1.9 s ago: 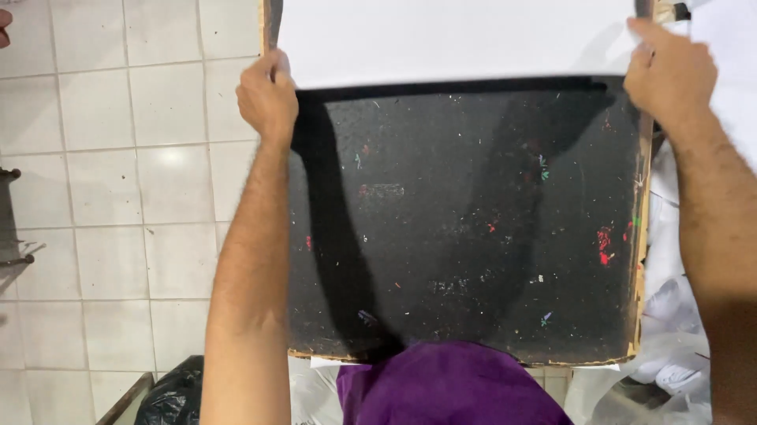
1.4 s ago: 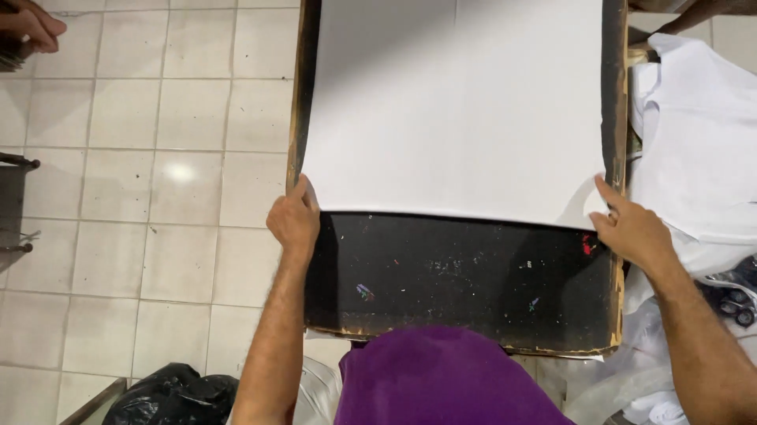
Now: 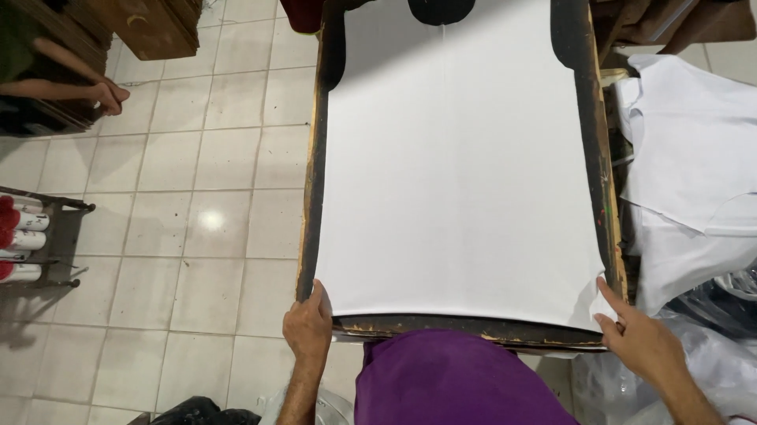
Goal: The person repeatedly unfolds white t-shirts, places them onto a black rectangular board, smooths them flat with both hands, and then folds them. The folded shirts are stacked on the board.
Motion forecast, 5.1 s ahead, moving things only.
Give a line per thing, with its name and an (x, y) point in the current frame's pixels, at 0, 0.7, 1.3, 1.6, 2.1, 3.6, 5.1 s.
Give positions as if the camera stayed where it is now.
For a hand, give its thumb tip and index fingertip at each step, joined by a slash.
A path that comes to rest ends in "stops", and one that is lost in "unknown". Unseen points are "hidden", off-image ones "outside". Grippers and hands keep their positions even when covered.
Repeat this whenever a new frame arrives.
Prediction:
white t-shirt panel: (695, 159) (695, 159) (695, 159) (695, 159) (695, 159) (695, 159) (633, 168)
left hand: (316, 298)/(317, 283) (444, 260)/(420, 218) (490, 300)/(502, 256) (490, 290)/(500, 253) (491, 300)/(501, 264) (512, 355)/(492, 293) (756, 315)/(744, 278)
right hand: (602, 316)/(600, 279) (579, 197)/(580, 197) (561, 71)/(579, 78) (556, 65)/(574, 54) (529, 188)/(575, 172) outside outside

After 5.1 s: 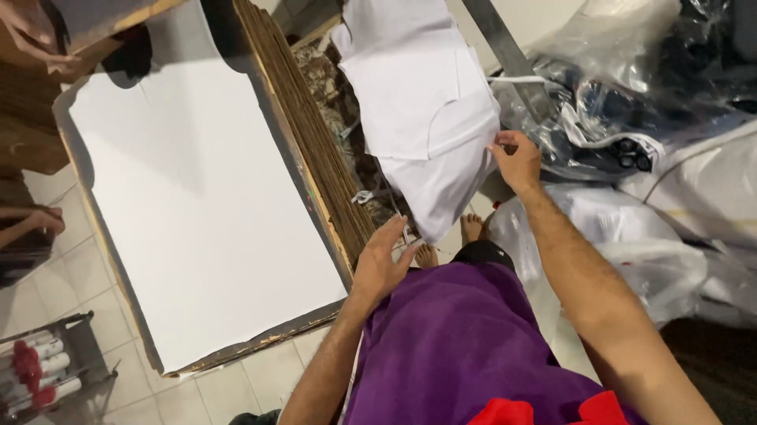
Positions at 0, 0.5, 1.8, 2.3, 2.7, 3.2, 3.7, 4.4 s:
white t-shirt panel: (416, 94) (417, 86) (425, 97) (432, 113) (390, 251) outside outside outside
left hand: (416, 247)/(406, 216) (415, 160)/(411, 149) (410, 214)/(405, 199) (432, 301)/(431, 280) outside outside outside outside
right hand: (490, 146)/(498, 136) (495, 131)/(500, 128) (490, 158)/(508, 145) (489, 180)/(499, 174) unknown

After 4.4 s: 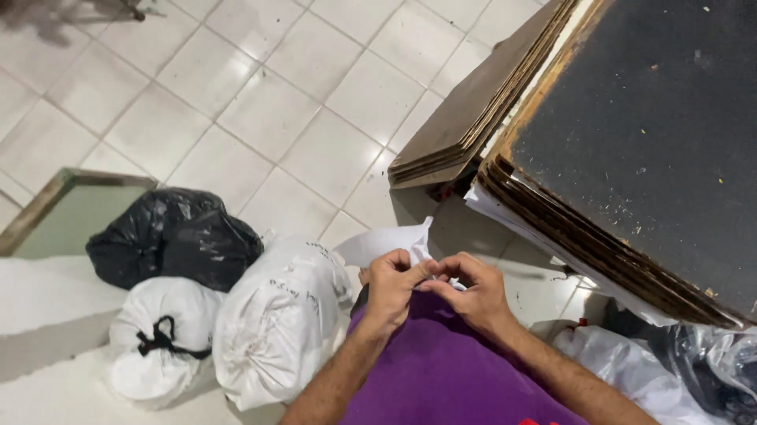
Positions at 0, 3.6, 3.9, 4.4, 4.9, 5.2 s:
white t-shirt panel: (384, 244) outside (743, 47) (731, 79) (724, 91) (721, 94)
left hand: (442, 259)/(425, 269) outside (609, 11)/outside (564, 90)/(578, 76) (545, 120)/(559, 108) (536, 130)/(554, 118)
right hand: (423, 285)/(436, 274) outside outside outside outside outside

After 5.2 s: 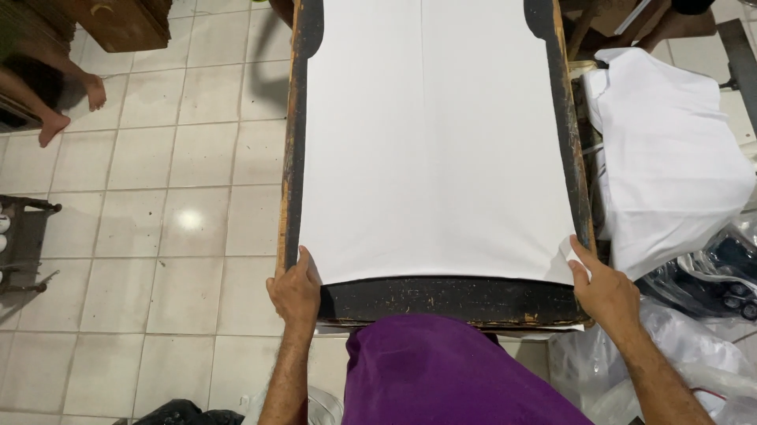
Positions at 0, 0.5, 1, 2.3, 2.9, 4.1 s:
white t-shirt panel: (431, 130) (434, 152) (435, 159) (414, 167) stops
left hand: (299, 268)/(304, 250) (300, 289)/(304, 270) (301, 301)/(305, 279) (461, 37)/(444, 4) (462, 154)/(456, 115) (340, 317)/(322, 295)
right hand: (576, 264)/(572, 239) (581, 290)/(578, 263) (585, 299)/(581, 274) (531, 256)/(548, 220) (535, 268)/(551, 230) (556, 367)/(550, 362)

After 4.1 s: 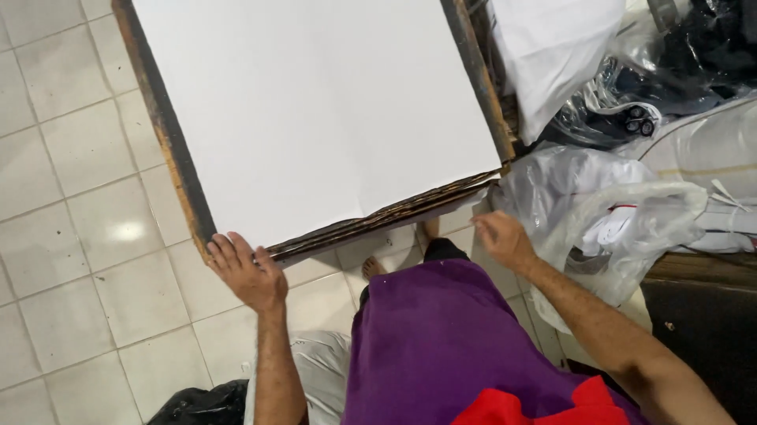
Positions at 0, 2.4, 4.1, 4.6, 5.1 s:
white t-shirt panel: (554, 47) outside outside outside outside
left hand: (260, 247)/(233, 232) (578, 68)/(588, 76) (684, 14)/outside outside outside
right hand: (476, 224)/(471, 221) (602, 84)/(587, 74) outside (703, 48)/(705, 31) (654, 301)/(642, 323)

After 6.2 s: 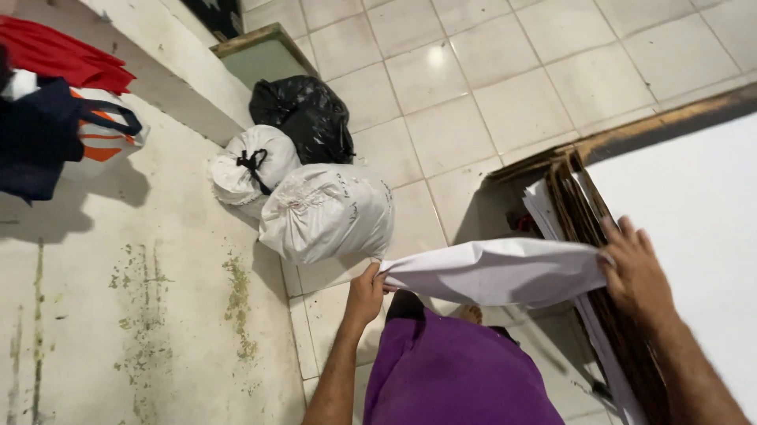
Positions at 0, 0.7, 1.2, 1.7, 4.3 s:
white t-shirt panel: (497, 272) (448, 227) (407, 182) (407, 188) (457, 402)
left hand: (382, 272)/(383, 280) (350, 202)/(350, 203) (326, 200)/(326, 203) (332, 195)/(333, 198) unknown
right hand: (600, 261)/(596, 258) (511, 257)/(507, 263) (479, 215)/(475, 232) (485, 221)/(482, 235) (473, 413)/(464, 414)

